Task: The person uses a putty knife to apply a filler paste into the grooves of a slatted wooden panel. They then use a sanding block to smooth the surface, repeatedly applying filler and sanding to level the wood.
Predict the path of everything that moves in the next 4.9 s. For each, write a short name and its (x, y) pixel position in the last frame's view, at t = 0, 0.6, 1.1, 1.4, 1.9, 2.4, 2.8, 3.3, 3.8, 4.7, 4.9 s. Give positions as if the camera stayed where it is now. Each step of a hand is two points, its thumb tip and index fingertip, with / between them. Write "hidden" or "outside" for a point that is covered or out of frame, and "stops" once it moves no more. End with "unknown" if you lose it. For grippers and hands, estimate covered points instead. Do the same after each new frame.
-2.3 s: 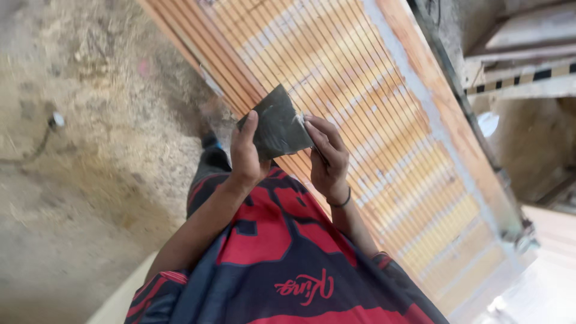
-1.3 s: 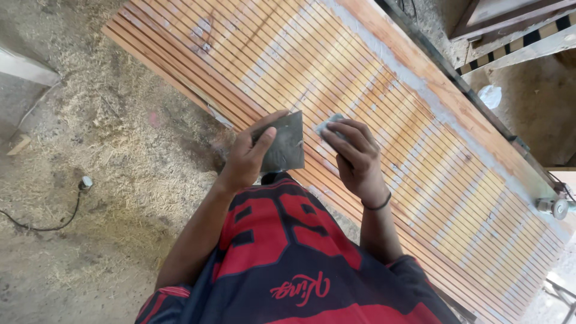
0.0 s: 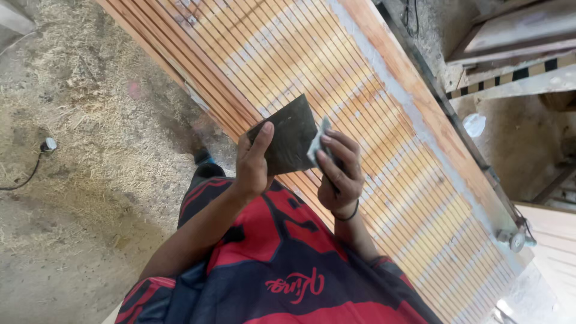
large dark metal scraper blade: (288, 137) (272, 139) (217, 146) (184, 213) (202, 237) (206, 239) (203, 232) (203, 227) (205, 227) (228, 163) (248, 130)
smaller metal scraper blade: (321, 144) (310, 132) (300, 141) (291, 129) (284, 131) (286, 128) (288, 125) (281, 129) (281, 128) (280, 126) (273, 128)
left hand: (266, 129)/(283, 124) (266, 126)/(279, 118) (196, 142)/(207, 128) (160, 222)/(159, 212) (179, 249)/(180, 238) (183, 252)/(183, 243) (181, 244)/(182, 236) (189, 239)/(180, 235) (183, 238)/(186, 235) (204, 164)/(213, 155) (225, 129)/(235, 119)
right hand: (324, 161)/(317, 154) (315, 153)/(293, 141) (302, 150)/(293, 146) (306, 139)/(291, 142) (300, 135)/(289, 144) (288, 141)/(291, 134) (299, 132)/(291, 134) (293, 128)/(284, 136) (295, 128)/(283, 139) (290, 127)/(274, 117) (290, 137)/(272, 133)

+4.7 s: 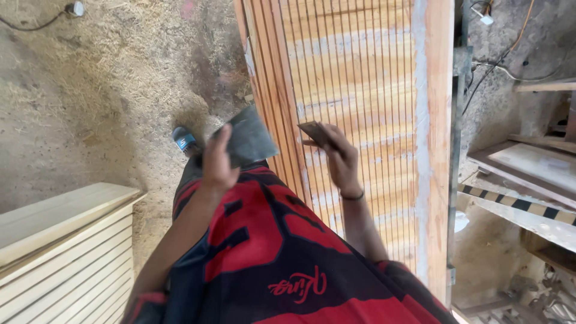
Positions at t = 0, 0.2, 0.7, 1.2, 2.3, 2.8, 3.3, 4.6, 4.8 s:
large dark metal scraper blade: (247, 138) (286, 122) (256, 126) (265, 125) (331, 95) (308, 120) (309, 148) outside outside
smaller metal scraper blade: (317, 136) (312, 136) (304, 138) (304, 142) (300, 169) (377, 183) (377, 168) (303, 79) (297, 39)
left hand: (225, 127)/(236, 122) (267, 110)/(280, 104) (234, 111)/(248, 106) (247, 107)/(257, 96) (319, 78)/(317, 87) (288, 92)/(306, 89) (304, 130)/(322, 117) outside outside
right hand: (324, 142)/(318, 125) (321, 153)/(310, 141) (310, 146)/(303, 139) (313, 160)/(307, 141) (310, 185)/(298, 174) (360, 209)/(369, 205) (369, 183)/(366, 168) (318, 78)/(312, 69) (306, 36)/(304, 29)

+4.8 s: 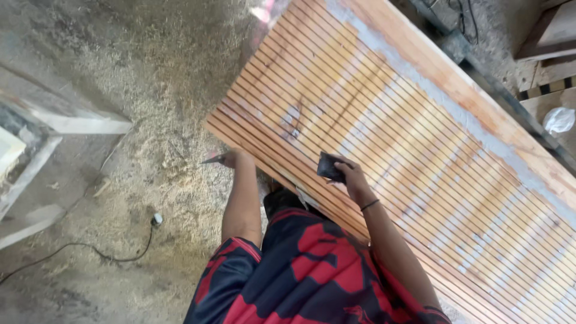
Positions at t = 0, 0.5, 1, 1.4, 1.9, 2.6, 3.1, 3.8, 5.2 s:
large dark metal scraper blade: (214, 159) (215, 162) (215, 163) (217, 158) (217, 159) (217, 159) (216, 162) (216, 144) outside
smaller metal scraper blade: (331, 167) (302, 85) (289, 91) (295, 89) (291, 86) (309, 62) (323, 46) (283, 58) outside
left hand: (220, 152)/(229, 152) (222, 158)/(234, 158) (222, 160)/(239, 159) (220, 159)/(233, 158) (223, 161)/(239, 161) (224, 156)/(239, 156) (224, 156)/(235, 159) (240, 131)/(242, 140) outside
right hand: (337, 162)/(329, 155) (304, 92)/(298, 88) (293, 103)/(284, 95) (298, 93)/(292, 94) (294, 96)/(287, 95) (311, 77)/(300, 67) (325, 52)/(317, 41) (284, 43)/(287, 47) outside

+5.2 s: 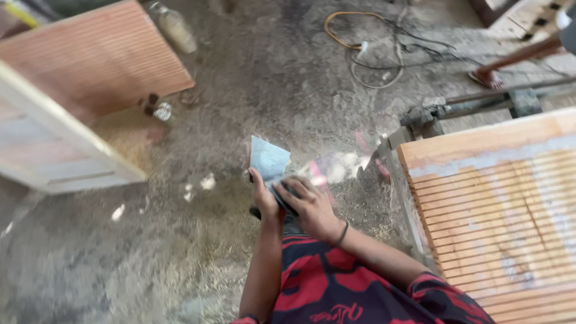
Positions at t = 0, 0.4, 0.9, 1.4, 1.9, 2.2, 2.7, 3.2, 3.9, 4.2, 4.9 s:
large dark metal scraper blade: (268, 159) (233, 71) outside outside outside outside outside outside outside outside outside
smaller metal scraper blade: (284, 193) (237, 91) (250, 18) outside outside outside outside outside outside outside outside
left hand: (250, 172)/(248, 146) (212, 69)/(232, 58) outside outside outside outside outside outside outside outside outside
right hand: (291, 207)/(274, 182) (243, 98)/(235, 75) (252, 25)/(248, 1) outside outside outside outside outside outside outside outside

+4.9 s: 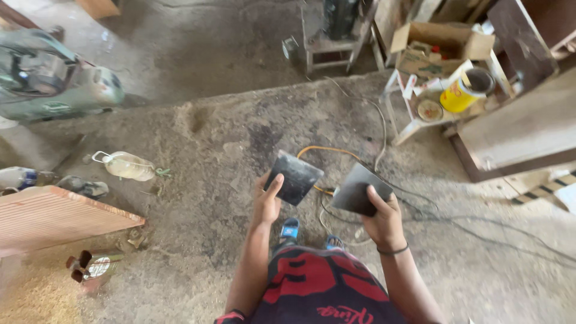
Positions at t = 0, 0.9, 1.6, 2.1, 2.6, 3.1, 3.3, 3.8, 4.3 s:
large dark metal scraper blade: (361, 190) (344, 176) (339, 183) (389, 185) (390, 212) (398, 221) (422, 215) (393, 215) (455, 234)
smaller metal scraper blade: (294, 177) (313, 179) (311, 179) (337, 170) (386, 183) (394, 190) (363, 207) (386, 185) (370, 237)
left hand: (280, 177)/(288, 174) (308, 170)/(315, 159) (309, 168)/(320, 162) (336, 151)/(337, 148) (407, 182)/(414, 192) (420, 195)/(434, 208) (401, 198)/(411, 212) (402, 197)/(418, 210) (404, 243)/(420, 234)
right hand: (372, 190)/(368, 182) (335, 201)/(329, 178) (330, 201)/(326, 179) (383, 200)/(386, 176) (368, 226)/(376, 207) (379, 229)/(390, 212) (388, 224)/(400, 207) (370, 225)/(380, 207) (430, 243)/(452, 220)

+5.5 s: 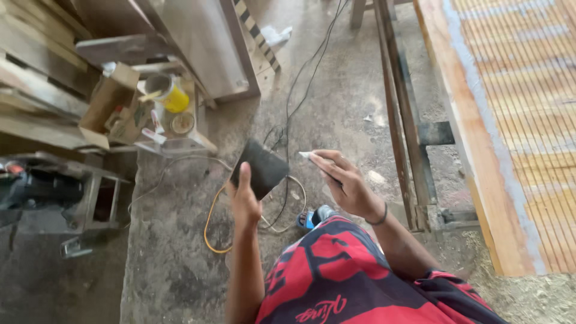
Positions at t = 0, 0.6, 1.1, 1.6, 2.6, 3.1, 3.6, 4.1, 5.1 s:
large dark metal scraper blade: (262, 168) (295, 228) (275, 194) (315, 174) (268, 126) (207, 100) (161, 65) (130, 72) (140, 131)
smaller metal scraper blade: (311, 157) (306, 189) (393, 131) (437, 126) (289, 83) (207, 91) (160, 54) (137, 63) hidden
wooden stirring stick: (150, 95) (150, 95) (150, 95) (150, 95) (150, 95) (150, 95) (150, 95) (150, 95) (162, 84)
left hand: (243, 169)/(244, 163) (286, 214)/(291, 201) (268, 198)/(266, 190) (316, 144)/(318, 144) (272, 95)/(271, 108) (183, 88)/(192, 88) (159, 70)/(163, 69) (125, 69)/(123, 73) (122, 131)/(131, 147)
right hand: (322, 178)/(312, 160) (311, 214)/(292, 190) (396, 121)/(391, 121) (446, 114)/(458, 124) (291, 74)/(289, 77) (203, 96)/(207, 97) (159, 53)/(157, 47) (137, 62)/(135, 48) (172, 85)/(174, 87)

